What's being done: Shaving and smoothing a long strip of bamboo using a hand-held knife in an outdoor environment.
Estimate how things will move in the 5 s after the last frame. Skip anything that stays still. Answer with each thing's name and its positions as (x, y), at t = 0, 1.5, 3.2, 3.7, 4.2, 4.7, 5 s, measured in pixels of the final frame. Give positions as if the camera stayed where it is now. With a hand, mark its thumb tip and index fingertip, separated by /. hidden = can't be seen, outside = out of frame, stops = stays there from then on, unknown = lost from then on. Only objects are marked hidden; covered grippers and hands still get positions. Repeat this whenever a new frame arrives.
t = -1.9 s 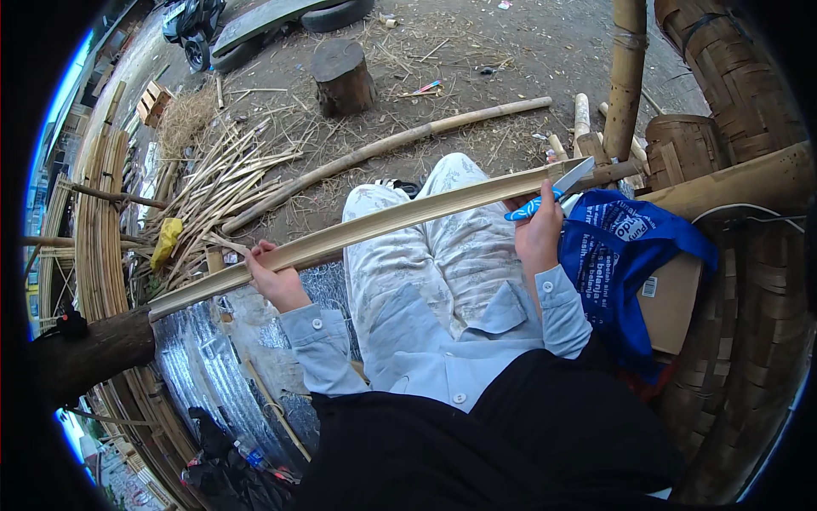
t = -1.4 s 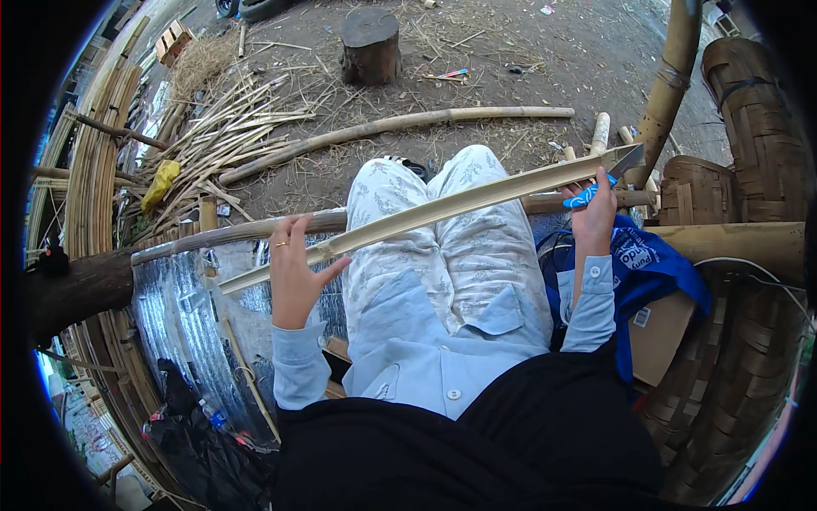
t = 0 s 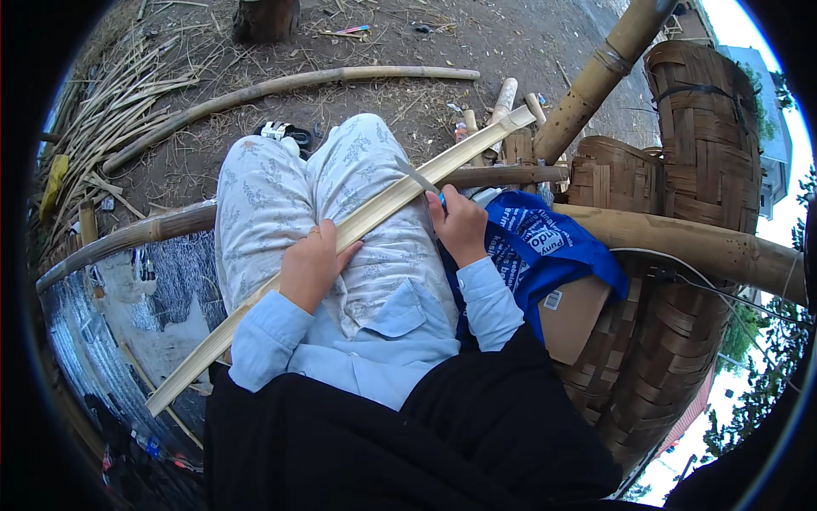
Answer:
blue-handled knife: (431, 189) (488, 154) (490, 140) (424, 192) (467, 157) (461, 163) (411, 197)
right hand: (428, 194)/(446, 207) (472, 164)/(488, 177) (491, 147)/(500, 158) (428, 188)/(448, 191) (463, 154)/(470, 171) (453, 158)/(462, 181) (411, 201)/(430, 212)

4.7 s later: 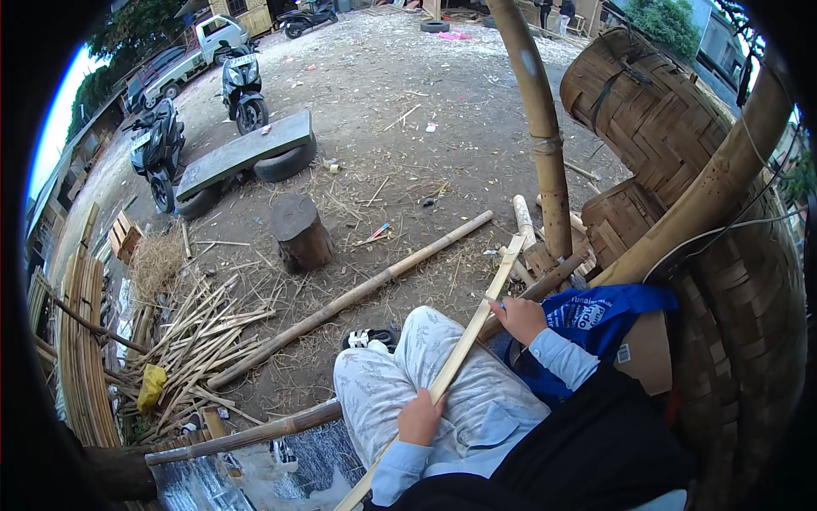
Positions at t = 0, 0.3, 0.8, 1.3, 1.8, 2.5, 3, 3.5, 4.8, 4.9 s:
blue-handled knife: (498, 304) (476, 347) (467, 340) (506, 295) (468, 349) (513, 290) (498, 292) (489, 321) (515, 273) (499, 292)
right hand: (490, 305)/(507, 315) (476, 349)/(496, 349) (468, 344)/(488, 345) (503, 294)/(518, 304) (466, 354)/(485, 351) (508, 291)/(520, 302) (495, 295)/(509, 301) (489, 325)/(502, 319) (513, 276)/(523, 290) (496, 295)/(508, 303)

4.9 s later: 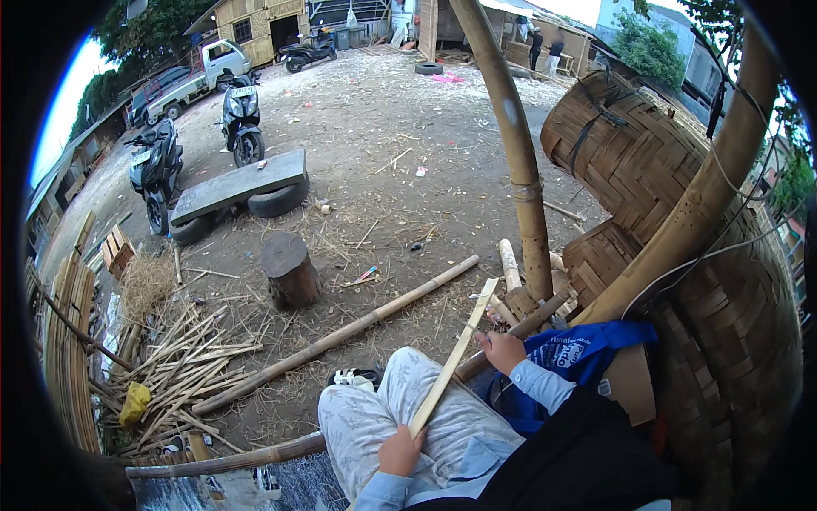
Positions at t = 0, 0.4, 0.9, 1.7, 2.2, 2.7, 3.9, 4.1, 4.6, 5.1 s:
blue-handled knife: (481, 333) (470, 336) (464, 362) (467, 352) (485, 333) (494, 307) (485, 322) (503, 319) (460, 382) (491, 328)
right hand: (479, 336)/(490, 344) (468, 340)/(484, 347) (463, 367)/(476, 366) (463, 355)/(481, 360) (483, 337)/(499, 341) (493, 312)/(505, 322) (480, 324)/(492, 328) (501, 320)/(512, 327) (457, 385)/(472, 382) (484, 332)/(500, 341)

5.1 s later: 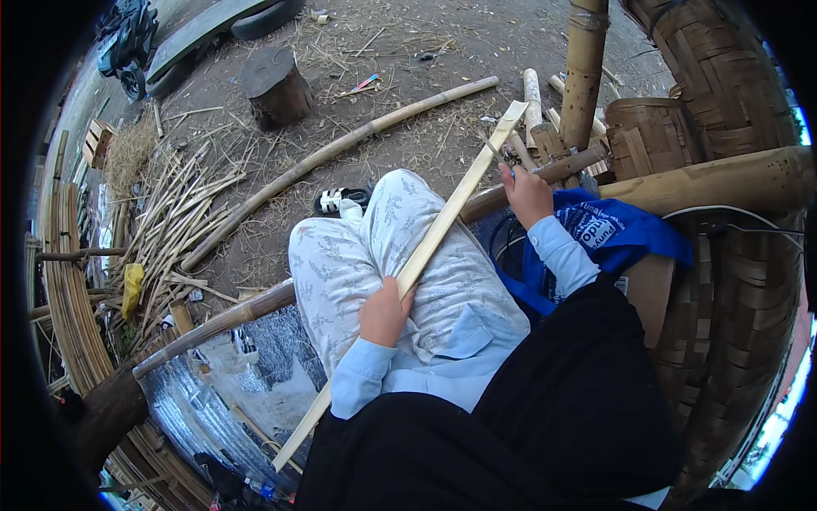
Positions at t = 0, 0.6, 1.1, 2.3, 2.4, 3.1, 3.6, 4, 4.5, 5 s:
long pale bamboo strip: (410, 273) (408, 274) (412, 274) (410, 274) (407, 274) (410, 272) (402, 265) (382, 295) (389, 286) (408, 274)
blue-handled knife: (507, 166) (521, 147) (485, 194) (488, 188) (518, 138) (536, 144) (517, 176) (504, 187) (481, 199) (487, 206)
left hand: (413, 288)/(392, 292) (412, 290)/(391, 293) (412, 296)/(391, 292) (412, 292)/(391, 294) (409, 294)/(388, 295) (412, 292)/(390, 296) (404, 291)/(380, 291) (392, 307)/(364, 304) (405, 300)/(373, 280) (417, 280)/(412, 260)
right hand: (498, 169)/(514, 184) (512, 150)/(524, 162) (482, 197)/(502, 203) (487, 191)/(503, 189) (513, 140)/(529, 149) (535, 143)/(536, 159) (519, 184)/(508, 206) (510, 194)/(500, 223) (491, 201)/(487, 228) (487, 209)/(493, 223)

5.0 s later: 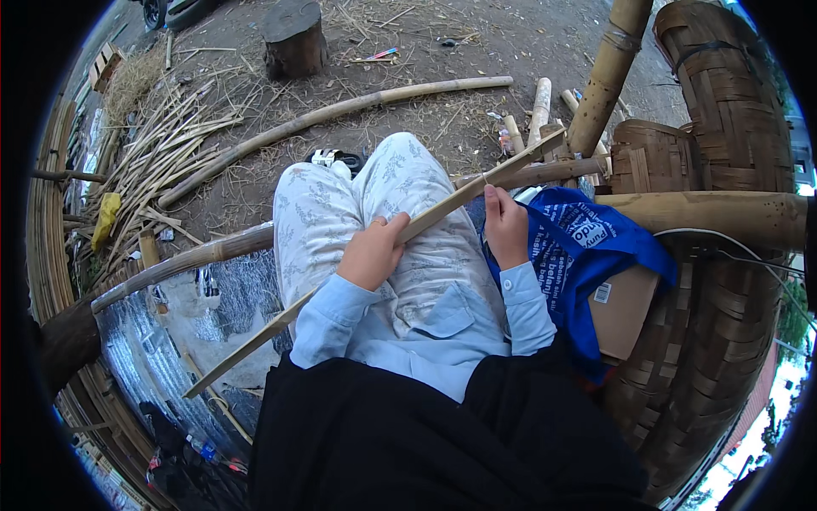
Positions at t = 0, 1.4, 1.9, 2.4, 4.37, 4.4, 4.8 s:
long pale bamboo strip: (396, 238) (407, 229) (408, 227) (406, 228) (414, 224) stops
blue-handled knife: (489, 187) (512, 163) (481, 180) (475, 182) (522, 140) stops
right hand: (489, 188)/(490, 205) (505, 165)/(520, 179) (481, 181)/(497, 189) (474, 185)/(493, 187) (506, 148)/(522, 161) (514, 144)/(529, 157) (521, 143)/(534, 155)

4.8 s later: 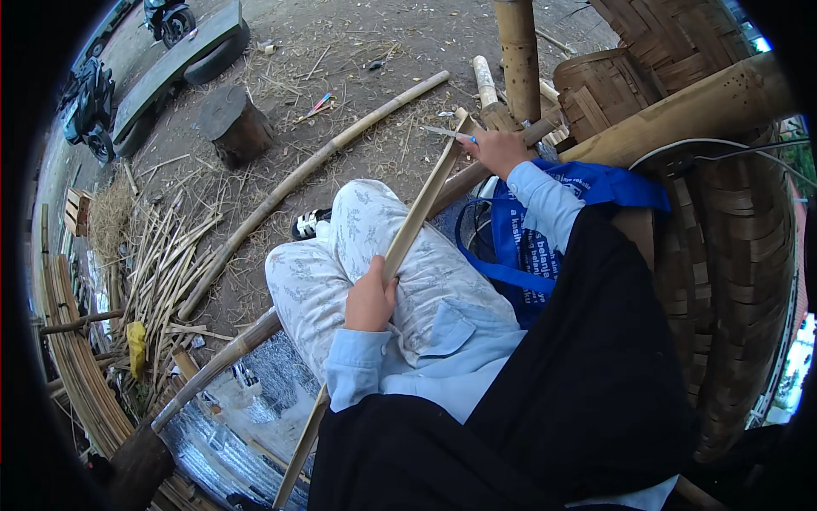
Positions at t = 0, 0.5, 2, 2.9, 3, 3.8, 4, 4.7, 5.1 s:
long pale bamboo strip: (392, 261) (387, 261) (384, 262) (245, 272) (227, 289) (225, 306) (264, 263) (285, 237) (294, 234)
blue-handled knife: (465, 138) (464, 137) (453, 139) (379, 301) (367, 234) (290, 251) (330, 313) (421, 157) (409, 183)
left hand: (392, 282)/(378, 264) (392, 281)/(375, 261) (391, 279)/(374, 262) (283, 331)/(269, 320) (270, 347)/(258, 339) (281, 373)/(268, 364) (306, 349)/(289, 338) (319, 331)/(305, 322) (324, 329)/(311, 319)
right hand: (461, 140)/(480, 144) (460, 141)/(478, 144) (449, 138)/(466, 145) (384, 314)/(399, 320) (362, 240)/(362, 256) (283, 258)/(283, 272) (300, 310)/(309, 324) (412, 147)/(405, 150) (399, 177)/(386, 190)

